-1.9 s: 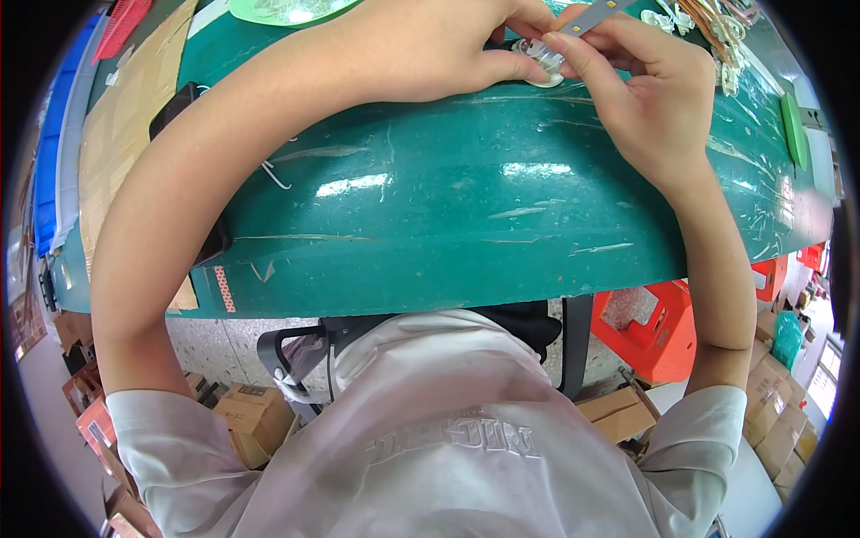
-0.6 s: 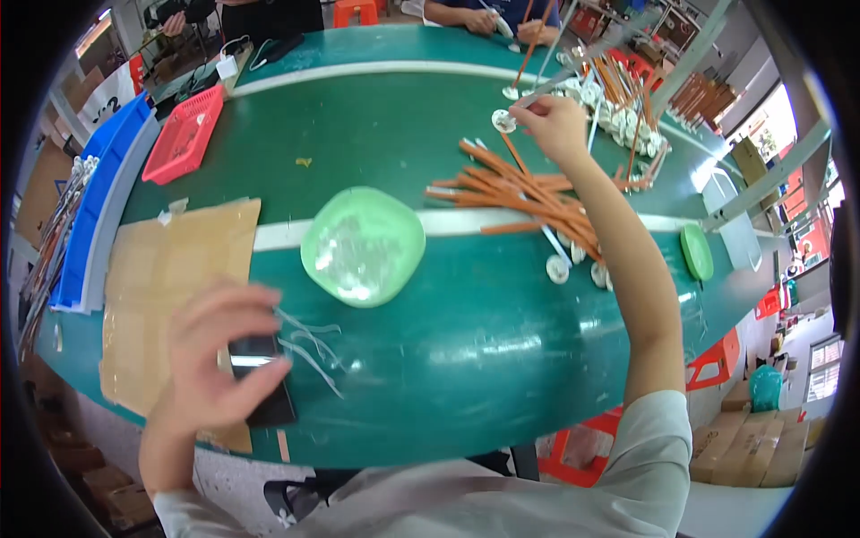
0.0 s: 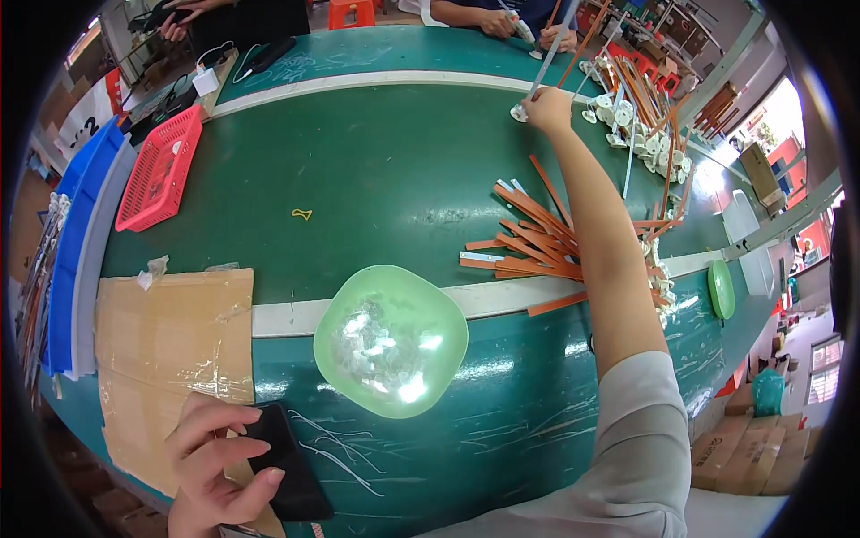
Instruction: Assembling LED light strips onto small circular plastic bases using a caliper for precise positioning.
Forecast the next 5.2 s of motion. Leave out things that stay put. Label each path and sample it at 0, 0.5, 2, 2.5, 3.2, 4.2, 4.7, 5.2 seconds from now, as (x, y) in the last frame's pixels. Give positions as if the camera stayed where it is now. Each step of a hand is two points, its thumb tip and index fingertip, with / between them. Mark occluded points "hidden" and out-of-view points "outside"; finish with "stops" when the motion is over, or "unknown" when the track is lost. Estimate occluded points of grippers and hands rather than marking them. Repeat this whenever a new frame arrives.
LED strip with round white base: (552, 48) (550, 69) (550, 69) hidden hidden hidden hidden hidden
LED strip with round white base: hidden hidden (633, 237) (703, 311) (558, 403) (573, 410) (578, 430) (557, 414)
left hand: (277, 473)/(257, 449) (263, 498)/(242, 479) (459, 537)/outside (503, 499)/(508, 482) (564, 448)/(551, 423) (483, 495)/(508, 470) (475, 495)/(505, 469) (473, 493)/(503, 470)
right hand: (521, 104)/(530, 103) (542, 97)/(554, 101) (670, 278)/(667, 273) (688, 379)/(689, 360) (533, 444)/(529, 429) (537, 442)/(533, 436) (538, 451)/(537, 444) (541, 432)/(539, 416)

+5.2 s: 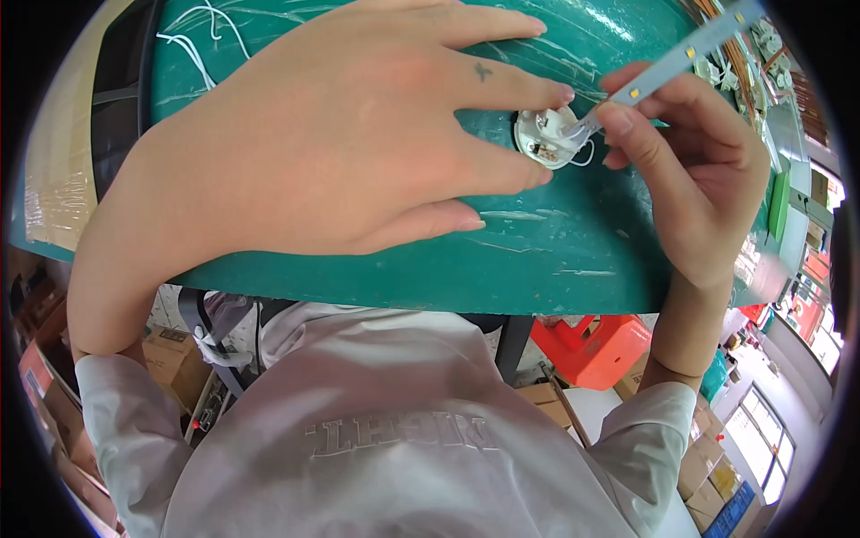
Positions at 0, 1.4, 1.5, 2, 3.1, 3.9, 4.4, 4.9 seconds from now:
LED strip with round white base: (679, 59) (695, 120) (702, 128) (640, 197) (718, 204) (724, 335) (744, 269) (778, 213)
left hand: (440, 204)/(523, 159) (482, 158)/(537, 121) (475, 152)/(529, 112) (521, 134)/(559, 85) (522, 146)/(560, 97) (533, 141)/(569, 89) (542, 154)/(574, 94) (537, 146)/(577, 90)
right hand: (619, 111)/(620, 81) (611, 120)/(615, 94) (614, 120)/(619, 99) (618, 113)/(625, 83) (613, 119)/(625, 102) (610, 144)/(624, 126) (594, 130)/(605, 118) (590, 120)/(598, 109)

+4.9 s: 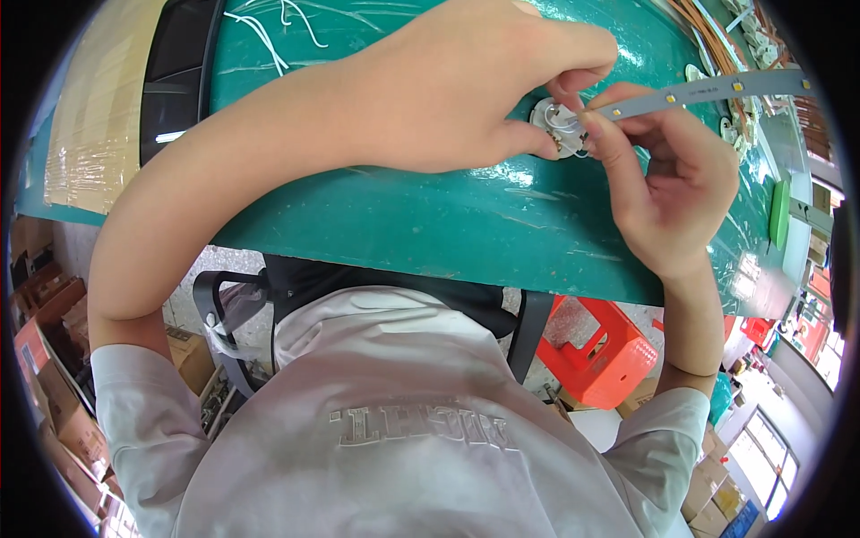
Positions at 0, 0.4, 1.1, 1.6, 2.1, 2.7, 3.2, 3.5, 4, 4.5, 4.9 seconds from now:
LED strip with round white base: (692, 93) (794, 113) hidden hidden hidden hidden hidden hidden hidden hidden hidden
LED strip with round white base: hidden hidden outside outside outside (681, 5) hidden hidden (746, 27) (679, 22) (695, 49)
left hand: (551, 139)/(582, 91) (545, 140)/(620, 67) (165, 169)/(142, 162) (157, 177)/(140, 166) (144, 183)/(135, 170) (142, 187)/(144, 179) (133, 159)/(125, 145) (599, 49)/outside (550, 115)/(575, 73) (527, 104)/(596, 51) (523, 101)/(606, 41)

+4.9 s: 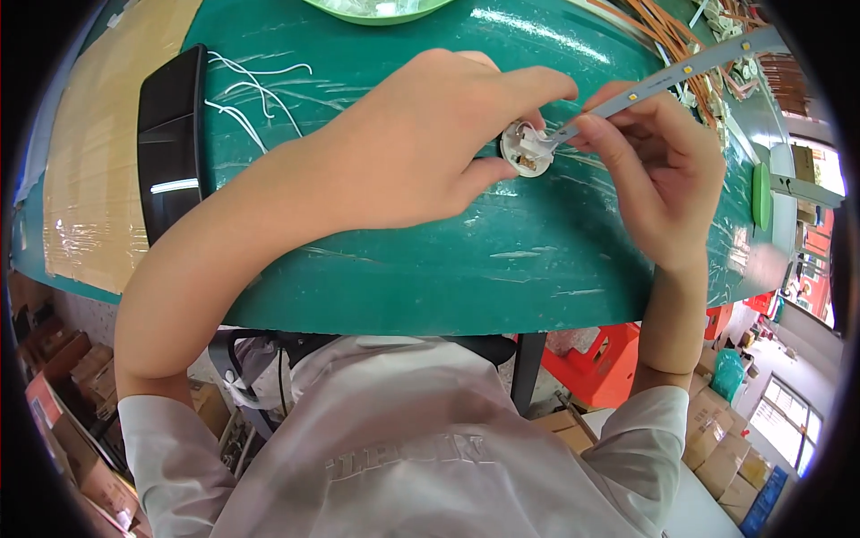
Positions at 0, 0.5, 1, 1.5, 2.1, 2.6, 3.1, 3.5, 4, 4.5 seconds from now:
LED strip with round white base: (658, 82) (653, 114) (626, 96) (622, 98) (635, 129) (638, 123) (703, 133) (761, 149) (702, 93) hidden
left hand: (498, 163)/(570, 95) (492, 158)/(562, 101) (525, 167)/(568, 114) (523, 166)/(570, 110) (519, 162)/(558, 100) (522, 155)/(527, 122) (522, 157)/(563, 95) (536, 167)/(581, 70) (523, 163)/(555, 66) (544, 223)/(571, 173)
right hand: (585, 123)/(587, 106) (580, 139)/(576, 116) (571, 128)/(571, 112) (580, 132)/(583, 123) (574, 142)/(577, 133) (575, 130)/(576, 121) (556, 130)/(560, 120) (551, 142)/(557, 139) (545, 139)/(547, 134) outside

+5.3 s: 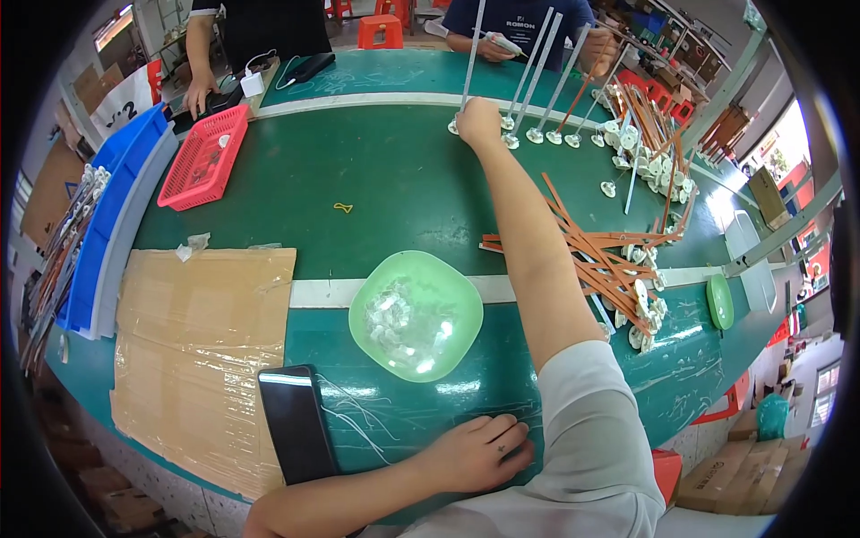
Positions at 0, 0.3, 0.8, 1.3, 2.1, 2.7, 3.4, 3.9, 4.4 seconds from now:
LED strip with round white base: hidden hidden hidden (573, 252) (636, 230) (739, 230) (641, 310) (607, 353) (597, 356)
left hand: (511, 459)/(524, 448) (510, 459)/(527, 446) (512, 454)/(528, 442) (511, 452)/(520, 440) (505, 449)/(507, 442) (505, 449)/(504, 443) (532, 403)/(536, 369) (523, 412)/(538, 378) (523, 412)/(535, 390)
right hand: (458, 117)/(465, 115) (456, 117)/(468, 117) (583, 186)/(575, 183) (596, 290)/(603, 278) (640, 303)/(650, 290) (685, 276)/(684, 276) (566, 374)/(562, 358) (557, 381)/(549, 374) (559, 388)/(554, 381)

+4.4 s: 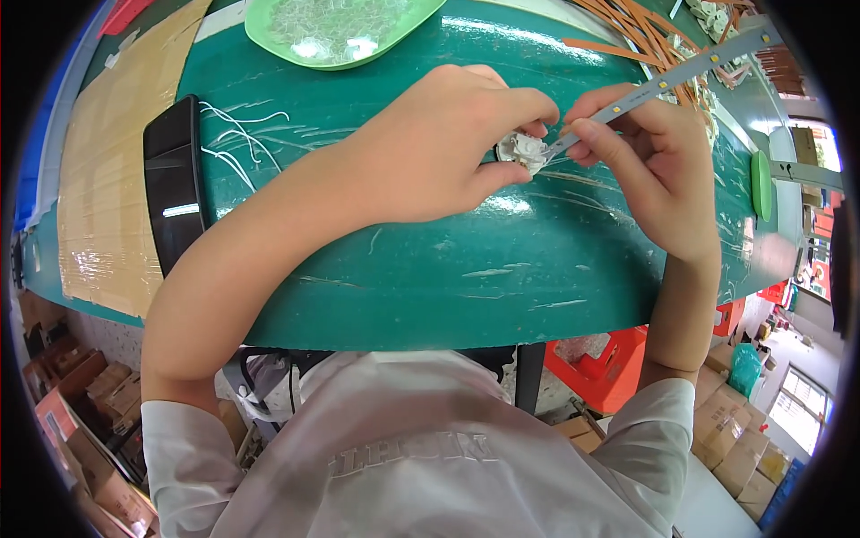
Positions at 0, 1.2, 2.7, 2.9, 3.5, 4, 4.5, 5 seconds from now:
LED strip with round white base: (652, 89) (648, 77) (633, 84) (643, 88) (639, 82) (640, 99) (650, 106) (655, 86)
left hand: (518, 172)/(542, 132) (522, 164)/(545, 128) (515, 159)/(523, 121) (513, 161)/(518, 128) (511, 154)/(518, 129) (506, 151)/(515, 134) (507, 137)/(516, 129) (503, 141)/(512, 136)
right hand: (585, 127)/(575, 113) (571, 127)/(575, 112) (563, 128)/(563, 109) (570, 117)/(570, 97) (559, 119)/(559, 100) (558, 126)/(559, 117) (556, 128)/(563, 127) (556, 128)/(564, 130)

